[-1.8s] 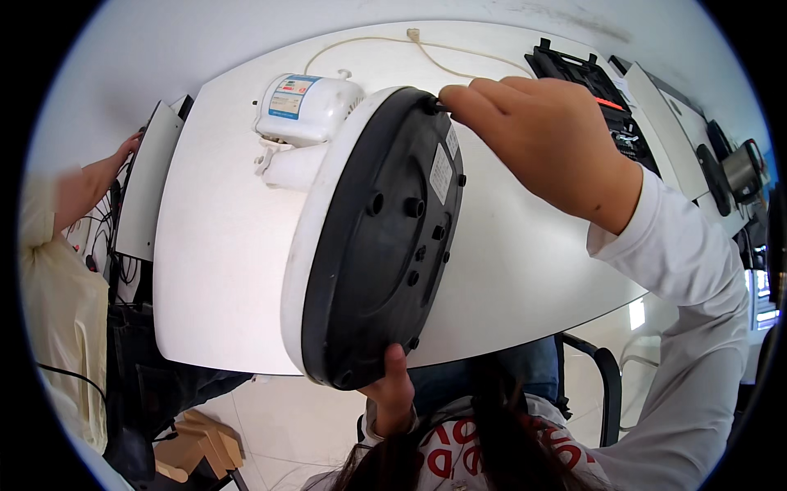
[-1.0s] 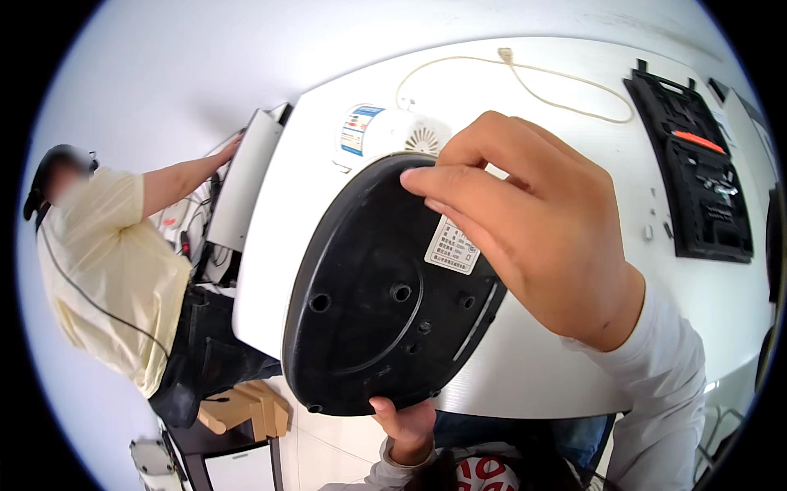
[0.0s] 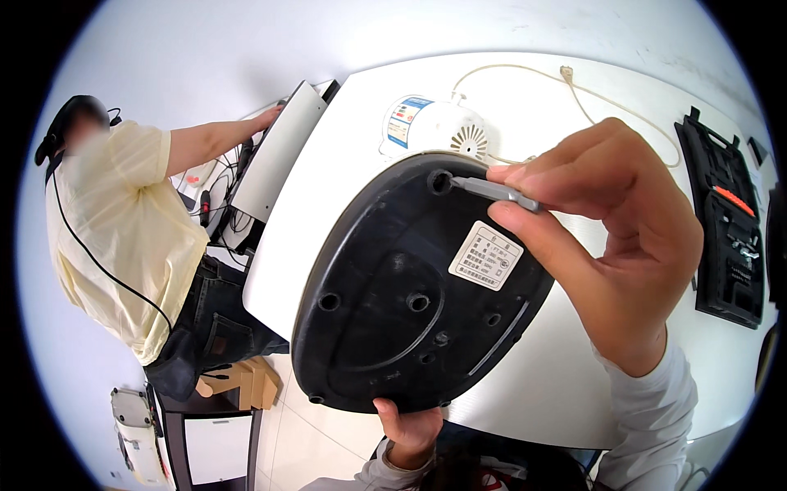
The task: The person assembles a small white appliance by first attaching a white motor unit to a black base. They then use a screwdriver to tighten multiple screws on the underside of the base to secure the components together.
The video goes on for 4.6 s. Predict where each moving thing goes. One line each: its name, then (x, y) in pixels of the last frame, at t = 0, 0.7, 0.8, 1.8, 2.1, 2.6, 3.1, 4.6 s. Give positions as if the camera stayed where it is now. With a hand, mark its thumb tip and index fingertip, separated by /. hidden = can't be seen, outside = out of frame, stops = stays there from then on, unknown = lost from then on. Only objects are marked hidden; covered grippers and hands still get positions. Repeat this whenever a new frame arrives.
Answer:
white table fan with black base: (408, 280) (428, 282) (430, 281) (431, 283) (431, 283) (431, 284) hidden (429, 287)
grey metal screwdriver bit: (494, 191) (486, 201) (485, 201) (483, 197) (491, 198) (481, 201) (490, 196) (491, 200)
right hand: (506, 213)/(533, 200) (511, 221)/(528, 214) (508, 222)/(522, 212) (521, 215)/(495, 186) (527, 213)/(521, 190) (518, 239)/(498, 220) (529, 216)/(520, 194) (533, 215)/(547, 199)

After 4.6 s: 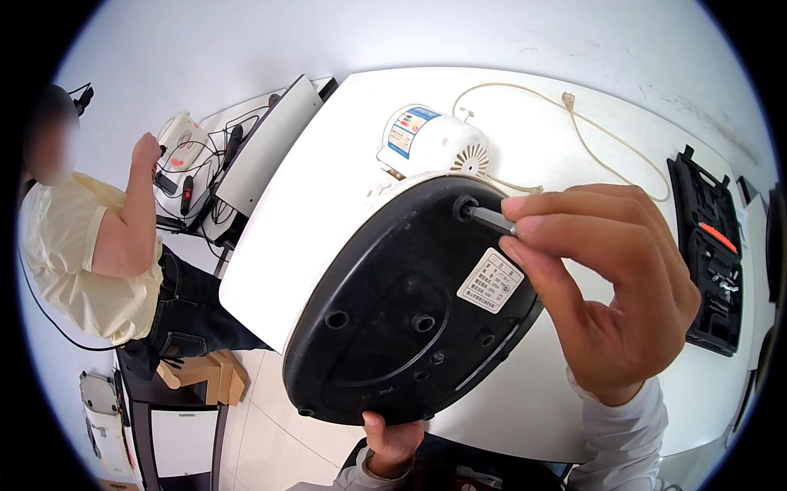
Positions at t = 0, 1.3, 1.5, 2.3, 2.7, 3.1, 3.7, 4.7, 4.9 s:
white table fan with black base: (409, 300) (414, 301) (411, 300) (408, 300) (408, 298) (413, 296) (402, 290) stops
grey metal screwdriver bit: (494, 220) (494, 227) (494, 219) (486, 235) (486, 229) (471, 225) (468, 212) (477, 208) (484, 208)
left hand: (361, 422)/(366, 364) (364, 422)/(369, 365) (362, 419)/(368, 364) (359, 422)/(368, 367) (357, 423)/(363, 366) (355, 416)/(360, 365) (349, 413)/(354, 366) (346, 412)/(353, 364) unknown
right hand: (533, 238)/(555, 225) (528, 247)/(539, 234) (538, 249)/(534, 233) (525, 260)/(511, 254) (513, 257)/(497, 230) (507, 252)/(498, 238) (527, 229)/(505, 224) (519, 215)/(512, 206) (530, 215)/(522, 205)

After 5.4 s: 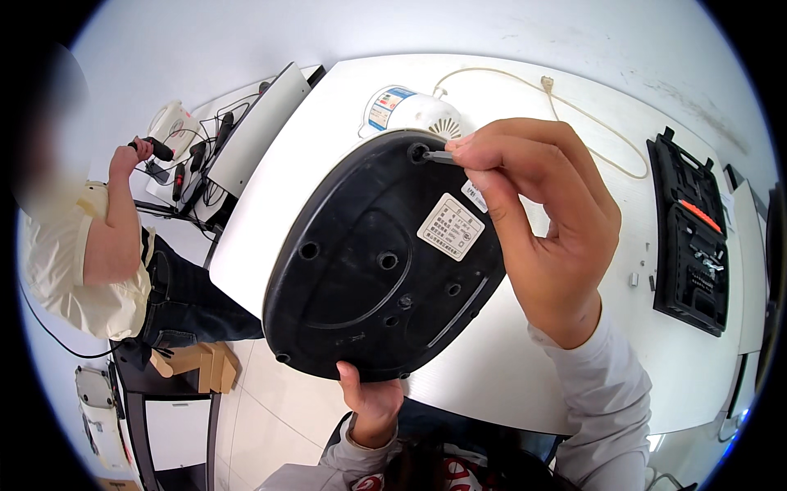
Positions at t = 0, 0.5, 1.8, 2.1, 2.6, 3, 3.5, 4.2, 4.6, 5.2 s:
white table fan with black base: (379, 249) hidden (380, 251) hidden hidden hidden (378, 250) (396, 206) (499, 221) (535, 193)
grey metal screwdriver bit: (444, 157) (438, 155) (429, 161) (448, 160) (435, 156) (434, 162) (436, 158) (532, 94) hidden hidden
right hand: (491, 167)/(479, 155) (478, 168)/(466, 157) (481, 189)/(463, 170) (480, 172)/(477, 147) (494, 183)/(470, 172) (481, 182)/(470, 172) (490, 164)/(477, 155) (563, 103)/(542, 92) (565, 176)/(549, 147) (564, 180)/(548, 154)

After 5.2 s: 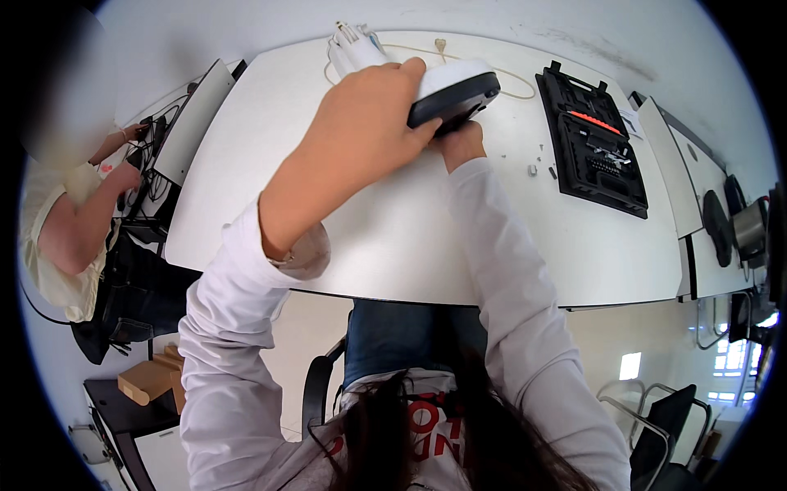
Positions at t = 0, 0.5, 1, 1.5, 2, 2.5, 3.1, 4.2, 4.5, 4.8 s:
white table fan with black base: (418, 86) (384, 88) (296, 126) (278, 156) (280, 167) stops
grey metal screwdriver bit: hidden (478, 120) (466, 141) (471, 130) (383, 132) (377, 127) (372, 128) (373, 135) stops
left hand: (435, 120)/(408, 91) (382, 63)/(342, 41) (251, 167)/(241, 158) (240, 231)/(239, 212) (242, 245)/(239, 225) stops
right hand: (460, 109)/(444, 93) (478, 123)/(476, 119) (472, 127)/(476, 132) (480, 121)/(477, 124) (397, 134)/(401, 128) (387, 130)/(393, 125) (383, 135)/(384, 125) (385, 141)/(397, 144) (383, 142)/(399, 147) (388, 141)/(393, 136)

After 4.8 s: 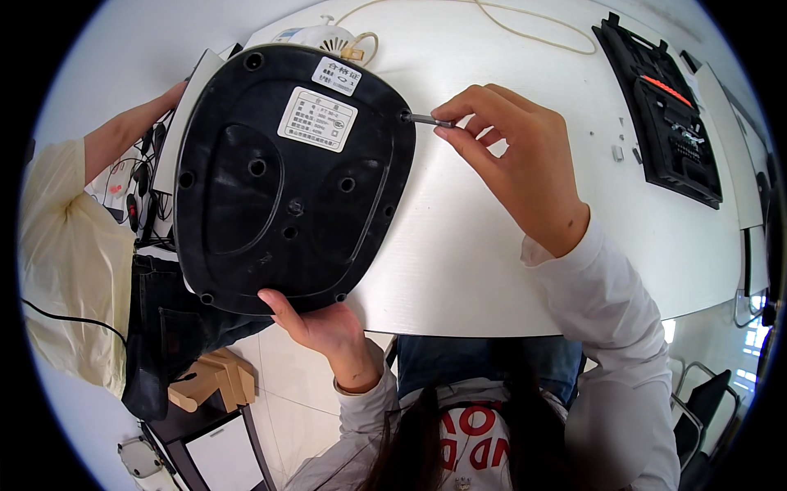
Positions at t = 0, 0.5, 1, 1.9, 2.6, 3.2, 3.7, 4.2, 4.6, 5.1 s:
white table fan with black base: (289, 176) (289, 176) (290, 176) (438, 57) (452, 55) (330, 147) (317, 171) stops
grey metal screwdriver bit: (429, 120) (427, 122) (452, 110) (464, 96) (487, 116) (474, 179) (464, 196) (420, 176) (400, 177) (402, 177)
left hand: (261, 295)/(252, 261) (260, 295)/(251, 261) (261, 295)/(253, 261) outside (450, 10)/outside (299, 276)/(268, 234) (296, 302)/(289, 250) unknown
right hand: (448, 130)/(455, 122) (447, 132)/(447, 124) (474, 110)/(471, 106) (458, 103)/(451, 90) (501, 121)/(482, 131) (501, 176)/(493, 169) (488, 199)/(489, 185) (443, 184)/(451, 170) (418, 189)/(427, 180) (410, 186)/(431, 189)

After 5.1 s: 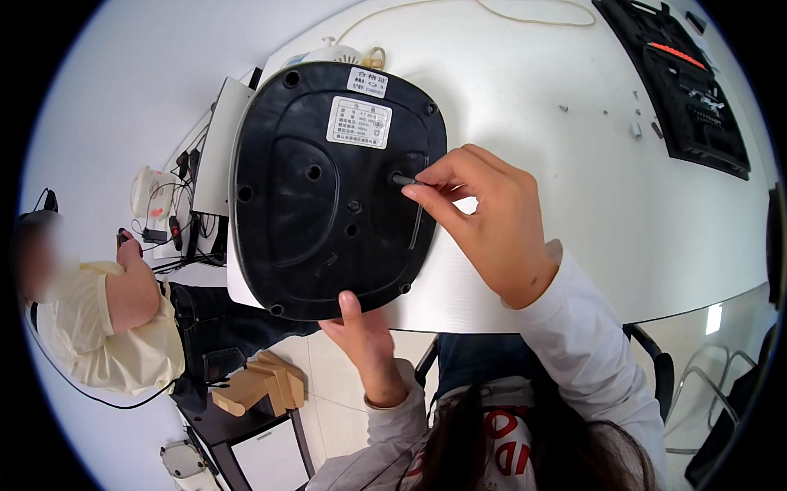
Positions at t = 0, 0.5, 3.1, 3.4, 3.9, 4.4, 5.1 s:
white table fan with black base: (336, 184) (332, 187) hidden (316, 200) (320, 200) (337, 193) (355, 176)
right hand: (417, 190)/(438, 190) (416, 176)/(446, 192) (429, 211)/(431, 199) (432, 216)/(431, 201) (438, 217)/(437, 195) (423, 202)/(431, 190) (428, 173)/(448, 206)

